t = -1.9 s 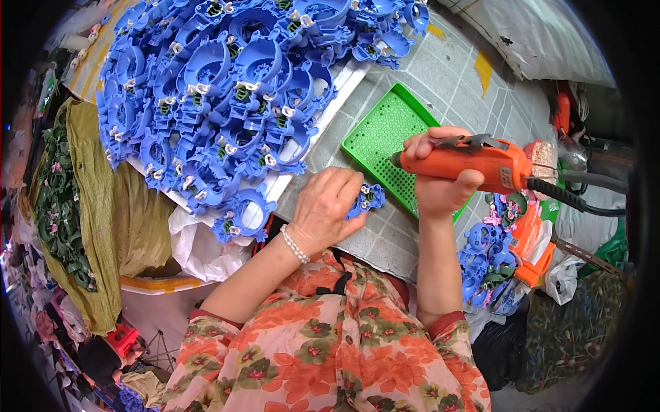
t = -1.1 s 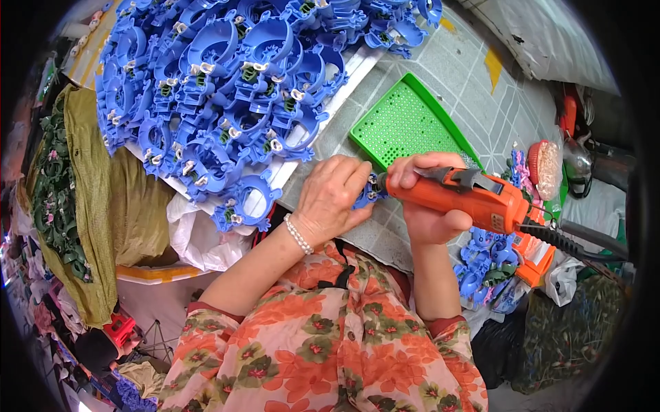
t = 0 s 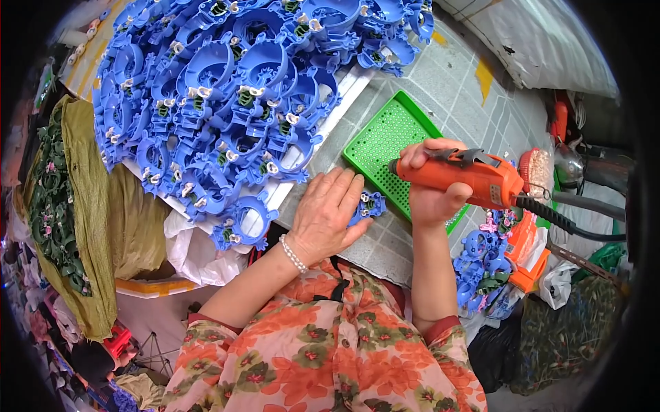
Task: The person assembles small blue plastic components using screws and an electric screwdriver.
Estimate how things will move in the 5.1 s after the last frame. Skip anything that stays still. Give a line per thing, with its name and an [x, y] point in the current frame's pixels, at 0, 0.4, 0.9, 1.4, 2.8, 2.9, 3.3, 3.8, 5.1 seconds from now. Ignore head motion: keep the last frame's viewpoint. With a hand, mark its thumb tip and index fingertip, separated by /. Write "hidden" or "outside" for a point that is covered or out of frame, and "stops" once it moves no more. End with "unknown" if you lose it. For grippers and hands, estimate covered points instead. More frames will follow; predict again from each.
orange electric screwdriver: [460, 176] [457, 172] [456, 169] [456, 168] [441, 241] [440, 242] [435, 242] [471, 258] [457, 252]
blue plastic ring component: [366, 206] [365, 207] [365, 206] [363, 206] [362, 206] [363, 205] [361, 205] [338, 263] hidden
left hand: [365, 221]/[361, 178] [365, 220]/[361, 178] [365, 220]/[360, 182] [363, 220]/[358, 185] [362, 218]/[360, 183] [362, 218]/[360, 183] [363, 216]/[360, 183] [336, 268]/[331, 239] [233, 227]/[221, 217]
right hand: [473, 197]/[429, 143] [469, 191]/[428, 140] [467, 186]/[423, 138] [467, 182]/[424, 138] [452, 285]/[410, 205] [449, 287]/[409, 207] [444, 284]/[407, 208] [497, 295]/[455, 219] [470, 278]/[432, 217]

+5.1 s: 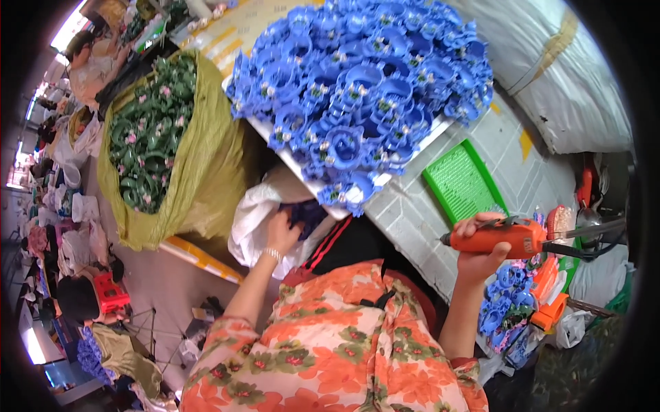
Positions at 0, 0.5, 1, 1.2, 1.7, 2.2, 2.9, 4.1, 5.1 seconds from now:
orange electric screwdriver: [499, 238] [496, 233] [495, 239] [500, 241] [524, 204] [511, 195] [511, 197] [501, 214] [492, 212]
left hand: [302, 223]/[294, 212] [312, 123]/[317, 103] [366, 76]/[369, 77] [369, 62]/[377, 61] [412, 206]/[428, 203] [423, 235]/[433, 201] [424, 235]/[432, 204] stops
right hand: [509, 253]/[483, 216] [502, 244]/[478, 213] [498, 251]/[479, 218] [504, 252]/[484, 219] [523, 202]/[509, 185] [510, 195]/[498, 178] [512, 199]/[496, 179] [506, 227]/[477, 192] [493, 223]/[470, 194]

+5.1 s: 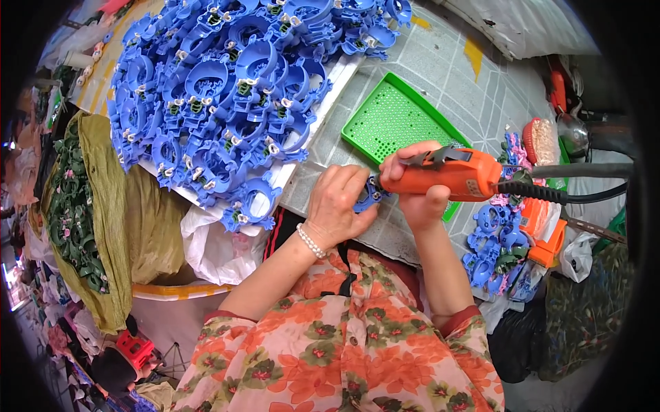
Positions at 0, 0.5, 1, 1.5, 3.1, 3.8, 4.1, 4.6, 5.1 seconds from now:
orange electric screwdriver: [441, 175] [458, 139] [458, 136] [467, 142] [481, 208] [469, 216] [468, 225] [467, 200] [473, 191]
blue plastic ring component: [366, 194] [371, 192] [372, 192] [372, 193] [353, 226] [248, 211] hidden hidden hidden
left hand: [371, 205]/[368, 174] [371, 203]/[366, 176] [371, 204]/[368, 174] [371, 204]/[368, 174] [353, 238]/[345, 209] [258, 218]/[244, 212] [251, 190]/[244, 185] [233, 238]/[229, 231] [208, 85]/[190, 65]
right hand: [443, 199]/[407, 153] [459, 150]/[430, 115] [457, 144]/[431, 114] [482, 156]/[438, 117] [506, 240]/[452, 174] [498, 238]/[447, 179] [495, 246]/[450, 188] [482, 222]/[441, 172] [470, 207]/[451, 163]

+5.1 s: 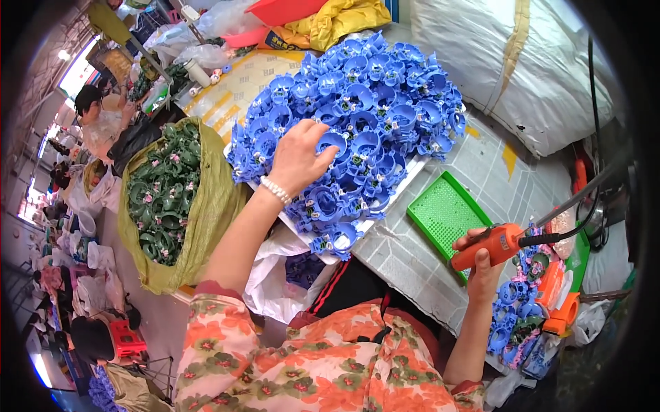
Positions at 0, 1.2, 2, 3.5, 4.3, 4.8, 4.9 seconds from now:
orange electric screwdriver: [489, 247] [496, 246] [505, 222] [495, 212] [497, 229] [476, 235] [474, 234]
blue plastic ring component: [331, 147] [398, 217] [415, 255] stops
left hand: [334, 149]/[325, 131] [401, 192]/[396, 197] [411, 245]/[400, 242] [415, 265]/[416, 235] stops
right hand: [485, 252]/[477, 232] [487, 248]/[484, 228] [495, 220]/[487, 210] [504, 222]/[475, 201] [522, 254]/[477, 212] [497, 258]/[453, 220] [493, 253]/[451, 219]

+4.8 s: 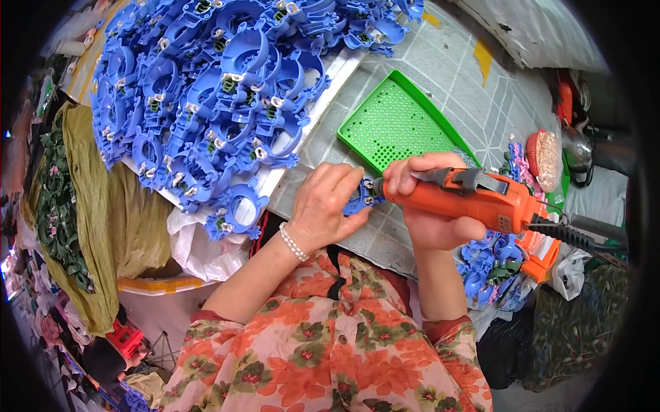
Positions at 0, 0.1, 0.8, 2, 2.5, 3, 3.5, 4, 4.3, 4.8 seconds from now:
orange electric screwdriver: [461, 198] [456, 193] [449, 190] [491, 164] [489, 160] [500, 190] [469, 228] [455, 220] [452, 222] [466, 223]
right hand: [493, 247]/[418, 162] [488, 238]/[414, 158] [473, 228]/[405, 157] [511, 190]/[462, 131] [507, 183]/[458, 133] [528, 235]/[472, 152] [494, 283]/[430, 195] [483, 269]/[419, 186] [475, 269]/[412, 187] [492, 267]/[427, 185]

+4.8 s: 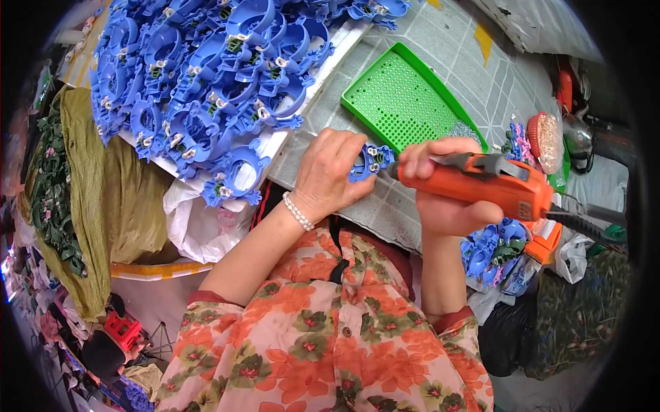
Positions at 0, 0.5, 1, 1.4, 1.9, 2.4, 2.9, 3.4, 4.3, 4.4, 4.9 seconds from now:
orange electric screwdriver: [476, 182] [491, 174] [480, 177] [481, 173] [482, 180] [480, 185] [478, 182] [475, 182] [489, 188] [491, 187] [500, 181]
blue plastic ring component: [369, 162] [291, 252] [230, 204] hidden hidden hidden hidden hidden hidden hidden hidden
blue plastic ring component: [236, 177] [236, 177] [236, 177] [236, 177] [236, 177] [236, 177] [241, 178] [262, 206] [335, 170] [340, 167] [366, 194]
left hand: [368, 174]/[363, 142] [294, 261]/[281, 233] [242, 210]/[223, 197] [228, 215]/[215, 202] [215, 223]/[195, 210] [225, 195]/[224, 184] [230, 207]/[231, 197] [236, 227]/[242, 213] [314, 196]/[307, 172] [324, 201]/[319, 177] [344, 210]/[382, 184]
right hand: [506, 228]/[434, 146] [512, 194]/[461, 134] [510, 191]/[460, 137] [509, 187]/[462, 139] [497, 199]/[460, 143] [491, 200]/[458, 152] [485, 199]/[454, 149] [484, 200]/[450, 148] [493, 208]/[460, 153] [493, 208]/[460, 153] [502, 194]/[470, 149]

